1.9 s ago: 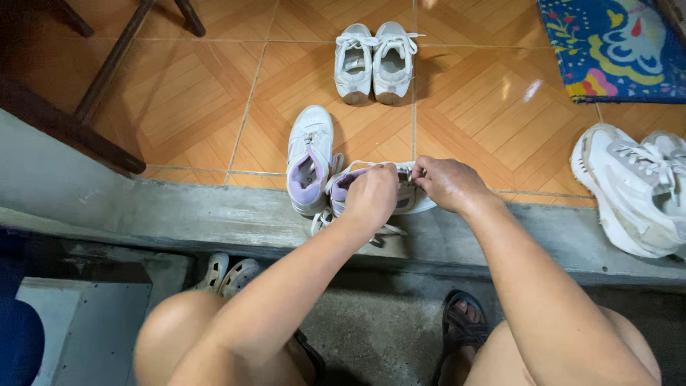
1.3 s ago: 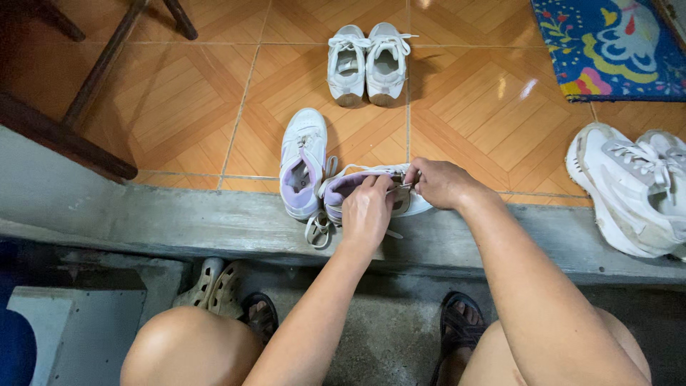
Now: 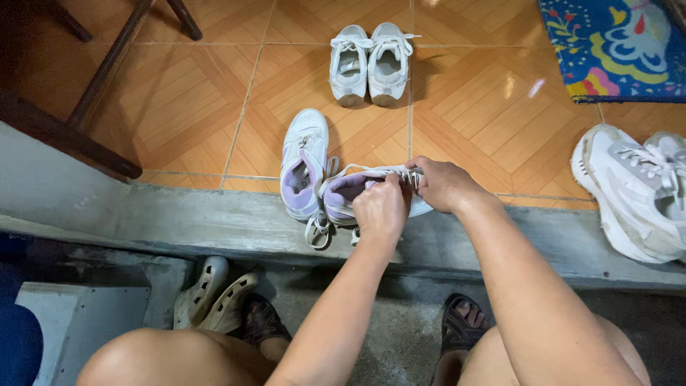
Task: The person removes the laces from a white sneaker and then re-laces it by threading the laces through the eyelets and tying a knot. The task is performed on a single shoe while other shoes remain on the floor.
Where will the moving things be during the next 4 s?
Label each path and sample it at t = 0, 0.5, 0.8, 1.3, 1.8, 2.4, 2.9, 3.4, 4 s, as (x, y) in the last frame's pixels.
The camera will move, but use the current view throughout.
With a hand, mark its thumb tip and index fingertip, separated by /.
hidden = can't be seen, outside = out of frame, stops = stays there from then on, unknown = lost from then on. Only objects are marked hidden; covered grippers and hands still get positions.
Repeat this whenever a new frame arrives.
left hand: (402, 185)/(394, 188) (403, 182)/(396, 183) (406, 189)/(396, 186) (404, 181)/(401, 185) (404, 188)/(403, 187) (409, 200)/(409, 189) (407, 204)/(405, 182) (405, 187)/(399, 186) (403, 180)/(401, 184)
right hand: (425, 185)/(412, 166) (423, 186)/(412, 167) (421, 180)/(411, 164) (421, 185)/(418, 178) (411, 180)/(420, 186) (417, 181)/(421, 182) (413, 183)/(414, 182) (417, 179)/(412, 179) (420, 184)/(420, 178)

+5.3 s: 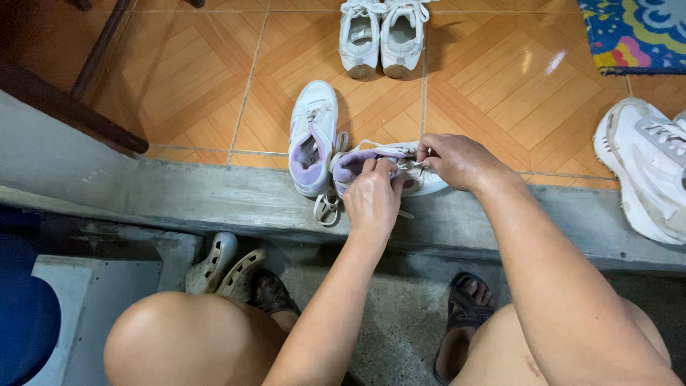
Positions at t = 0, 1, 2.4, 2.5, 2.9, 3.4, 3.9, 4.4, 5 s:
left hand: (401, 177)/(391, 171) (397, 168)/(398, 163) (380, 181)/(390, 164) (380, 181)/(388, 165) (386, 185)/(391, 161) (383, 182)/(391, 165) (381, 176)/(389, 171) (383, 185)/(377, 180) (381, 174)/(385, 160)
right hand: (425, 163)/(425, 159) (423, 169)/(425, 157) (423, 167)/(418, 155) (421, 165)/(418, 150) (418, 164)/(422, 160) (415, 159)/(424, 162) (420, 156)/(426, 159) (422, 162)/(419, 152) (422, 200)/(417, 139)

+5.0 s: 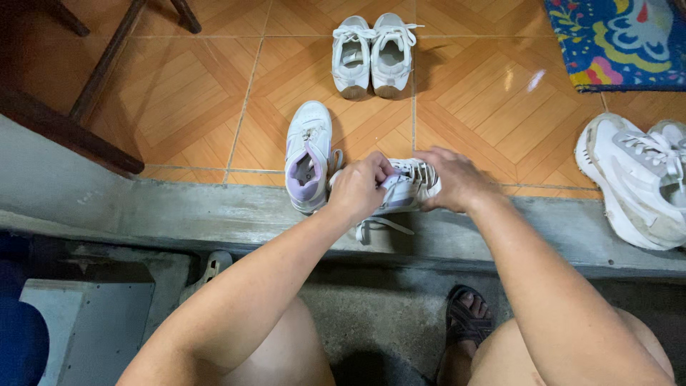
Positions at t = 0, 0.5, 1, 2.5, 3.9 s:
white sneaker with lavender lining: (394, 188) (396, 193) (389, 197) stops
white shoelace: (417, 175) (417, 175) (417, 175) (400, 174) (405, 183)
left hand: (384, 187)/(388, 173) (385, 200)/(388, 188) (385, 192)/(383, 188) (405, 144)/(405, 139) (403, 171)/(402, 166)
right hand: (423, 211)/(416, 153) (420, 206)/(405, 156) (423, 209)/(408, 155) (405, 172)/(394, 134) (417, 141)/(397, 152)

